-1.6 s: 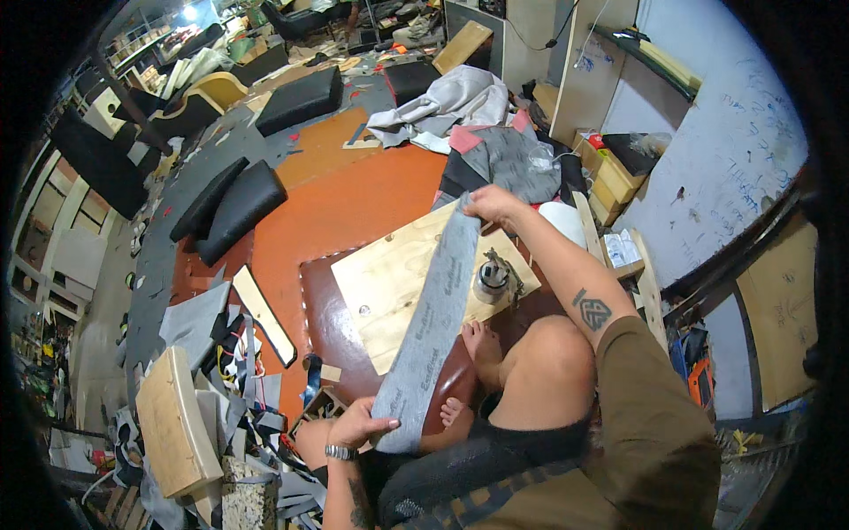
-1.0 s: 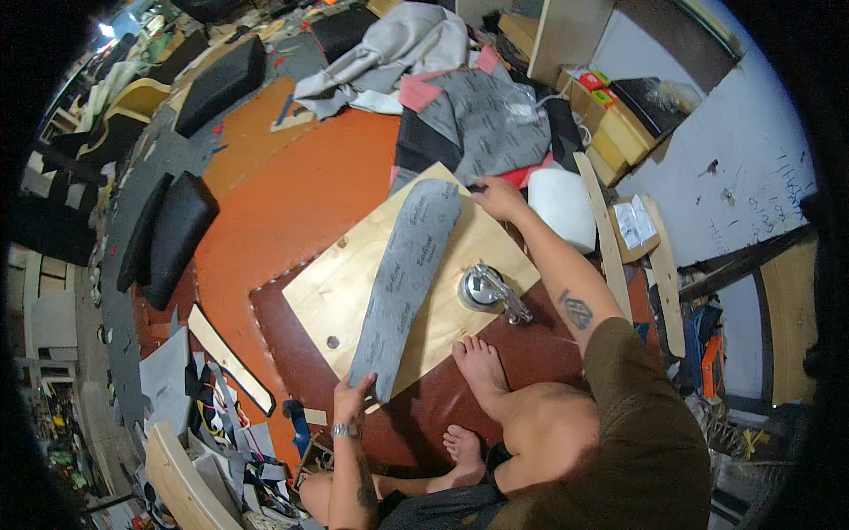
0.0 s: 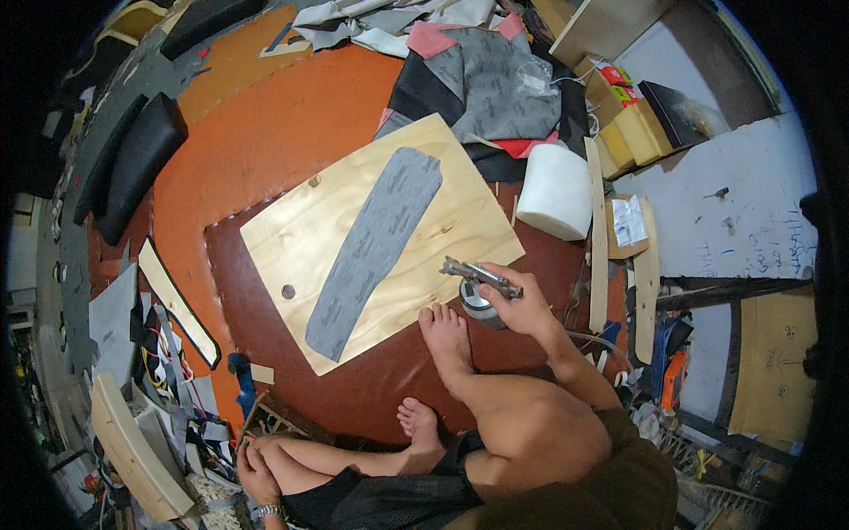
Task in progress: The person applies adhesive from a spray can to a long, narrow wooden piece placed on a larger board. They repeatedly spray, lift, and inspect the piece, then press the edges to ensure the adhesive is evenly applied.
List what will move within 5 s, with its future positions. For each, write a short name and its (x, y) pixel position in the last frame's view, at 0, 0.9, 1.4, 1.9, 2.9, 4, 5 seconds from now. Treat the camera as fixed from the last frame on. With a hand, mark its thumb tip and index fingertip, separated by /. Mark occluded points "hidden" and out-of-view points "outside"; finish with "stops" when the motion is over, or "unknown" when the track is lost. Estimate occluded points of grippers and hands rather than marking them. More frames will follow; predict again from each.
metal adhesive spray gun with canister: (480, 289) (466, 304) (429, 329) (447, 327) (502, 239) (432, 337) (480, 303)
right hand: (480, 290)/(481, 269) (466, 310)/(466, 291) (426, 348)/(417, 326) (443, 348)/(432, 326) (500, 235)/(504, 222) (429, 357)/(416, 340) (480, 308)/(480, 289)

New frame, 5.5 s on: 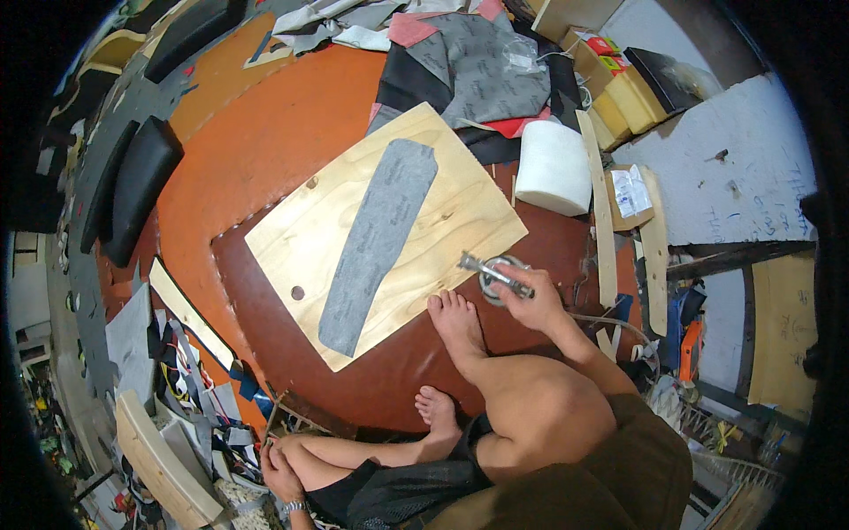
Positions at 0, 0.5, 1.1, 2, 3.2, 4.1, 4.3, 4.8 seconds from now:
metal adhesive spray gun with canister: (499, 278) (511, 240) (500, 255) (500, 247) (527, 287) stops
long narrow shaped plywood piece: (601, 205) (601, 205) (601, 205) (601, 205) (599, 204) (343, 241) (360, 236) (378, 241)
left hand: (276, 451)/(268, 445) (274, 450)/(268, 445) (273, 450)/(267, 445) (273, 450)/(268, 444) (268, 419)/(258, 418) (303, 352)/(306, 340) (322, 345)/(323, 342) (336, 341)/(338, 340)
right hand: (495, 285)/(496, 265) (511, 245)/(516, 229) (501, 255)/(505, 237) (501, 245)/(507, 228) (601, 257)/(616, 241) (390, 157)/(394, 157) (397, 181)/(393, 186) (417, 194)/(419, 197)

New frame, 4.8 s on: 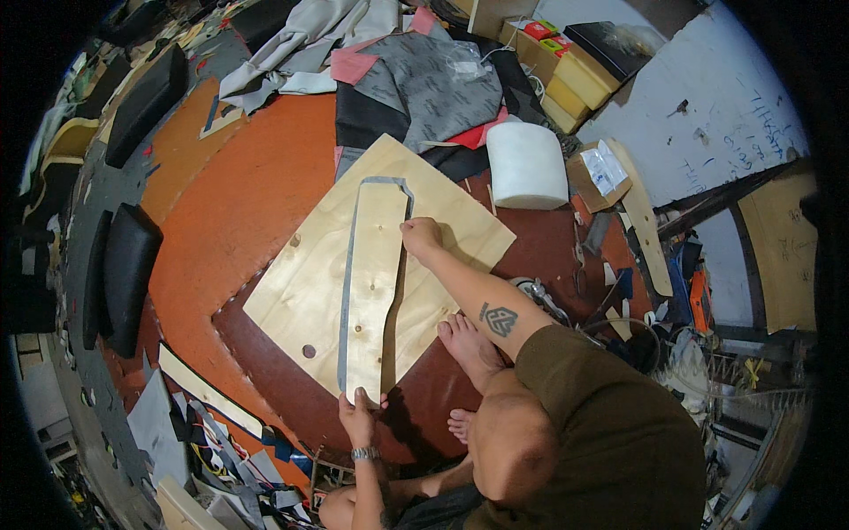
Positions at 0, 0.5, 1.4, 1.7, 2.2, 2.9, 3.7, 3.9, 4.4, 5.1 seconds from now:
long gray fabric strip: (348, 282) (348, 282) (348, 282) (348, 282) (348, 282) (348, 282) (348, 282) (348, 282) (350, 286) (314, 293)
long narrow shaped plywood piece: (373, 282) (373, 279) (372, 278) (368, 282) (370, 291) (375, 287) (369, 290) (369, 290) (373, 286) (357, 294)
left hand: (358, 388)/(359, 387) (357, 384)/(358, 383) (355, 380)/(356, 379) (356, 378)/(356, 377) (348, 389)/(351, 389) (350, 388)/(348, 387) (407, 393)/(379, 373) (357, 387)/(352, 382) (343, 385)/(342, 391) (368, 443)/(365, 438)
right hand: (399, 226)/(402, 228) (400, 223)/(403, 228) (396, 231)/(403, 233) (377, 284)/(365, 264) (382, 284)/(365, 264) unknown

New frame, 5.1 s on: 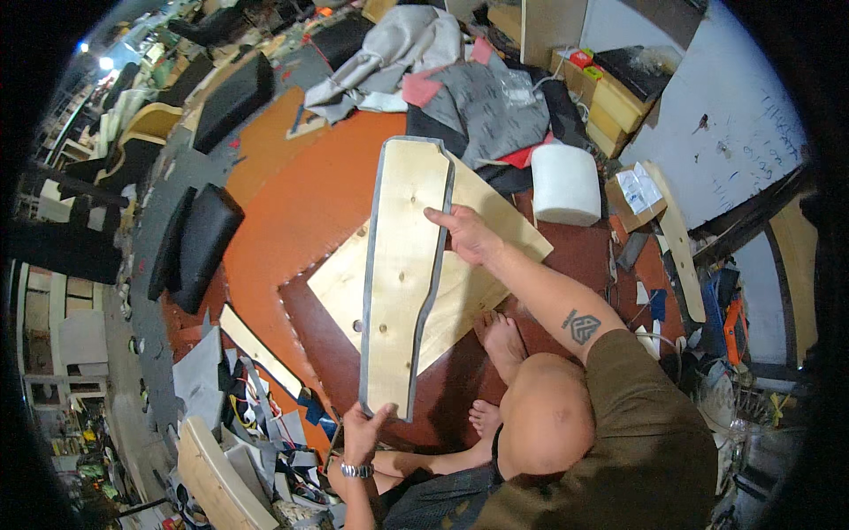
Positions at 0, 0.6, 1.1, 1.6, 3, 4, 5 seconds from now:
long gray fabric strip: (370, 269) (396, 384) (370, 411) (369, 419) (264, 257) (324, 486) (340, 505)
long narrow shaped plywood piece: (403, 272) (332, 439) (314, 467) (317, 475) (307, 287) (276, 525) outside
left hand: (389, 405)/(388, 402) (234, 454)/(230, 426) (241, 491)/(229, 465) (228, 483)/(215, 455) (303, 449)/(286, 438) (225, 509)/(241, 511) outside
right hand: (426, 209)/(418, 214) (295, 444)/(275, 419) (273, 460)/(255, 433) (264, 470)/(240, 444) (399, 109)/(375, 90) (239, 520)/(270, 494) outside/(303, 512)

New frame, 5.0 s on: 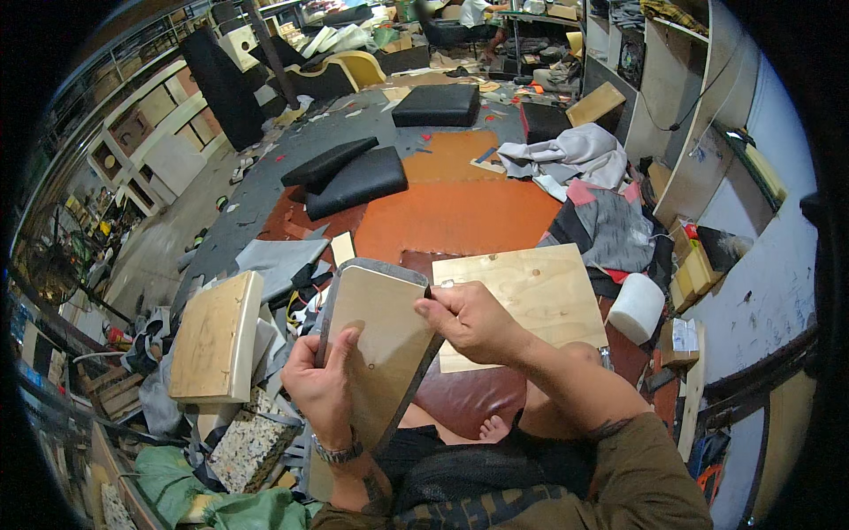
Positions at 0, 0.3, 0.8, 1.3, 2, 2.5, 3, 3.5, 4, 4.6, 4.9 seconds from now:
long gray fabric strip: (427, 359) (414, 370) (402, 372) (398, 373) (420, 388) (426, 385) (424, 385) (439, 380) (456, 297) (522, 321) (522, 321)
metal adhesive spray gun with canister: (604, 356) (604, 356) (604, 356) (604, 356) (604, 356) (604, 356) (604, 356) (604, 356) (604, 356) (588, 389) (589, 348)
long narrow shaped plywood piece: (377, 352) (372, 356) (363, 358) (359, 358) (383, 364) (386, 367) (382, 367) (388, 362) (443, 280) (515, 306) (515, 306)
left hand: (346, 328)/(338, 348) (333, 332)/(327, 351) (324, 333)/(324, 351) (319, 332)/(319, 351) (350, 341)/(348, 352) (359, 342)/(353, 355) (355, 343)/(347, 353) (352, 354)/(340, 351) (372, 295)/(382, 292) (409, 361)/(403, 361) (354, 383)/(348, 391)
right hand: (418, 306)/(429, 324) (420, 311)/(421, 353) (410, 334)/(422, 344) (416, 329)/(413, 345) (426, 336)/(413, 334) (431, 321)/(434, 323) (437, 291)/(444, 327) (449, 313)/(462, 330) (673, 285)/(673, 297) (539, 371)/(542, 369) (592, 345)/(590, 347)

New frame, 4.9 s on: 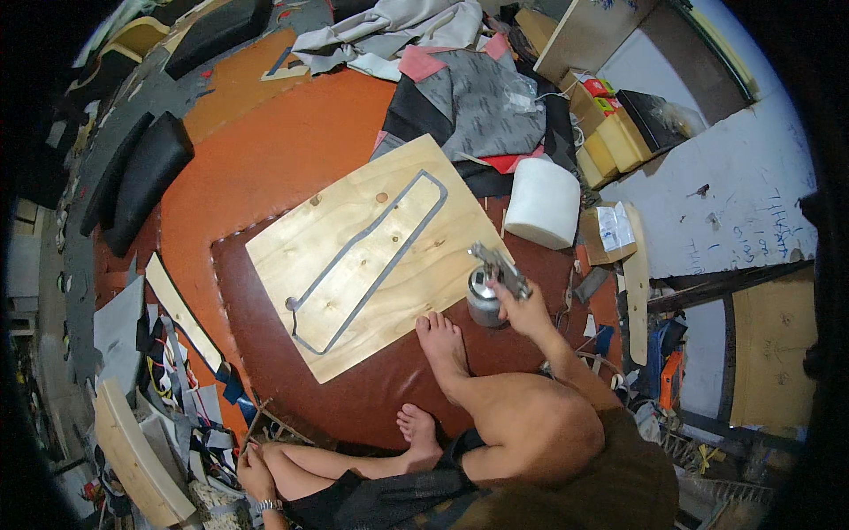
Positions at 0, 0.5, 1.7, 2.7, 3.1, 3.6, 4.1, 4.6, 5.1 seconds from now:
metal adhesive spray gun with canister: (491, 285) (476, 232) (459, 237) (431, 275) (457, 237) (451, 242) (397, 286) (364, 313) (390, 301)
right hand: (496, 288)/(493, 287) (472, 214)/(476, 207) (453, 229)/(459, 216) (419, 267)/(420, 256) (451, 229)/(458, 216) (446, 232)/(453, 218) (385, 283)/(388, 266) (349, 315)/(348, 299) (392, 300)/(390, 282)

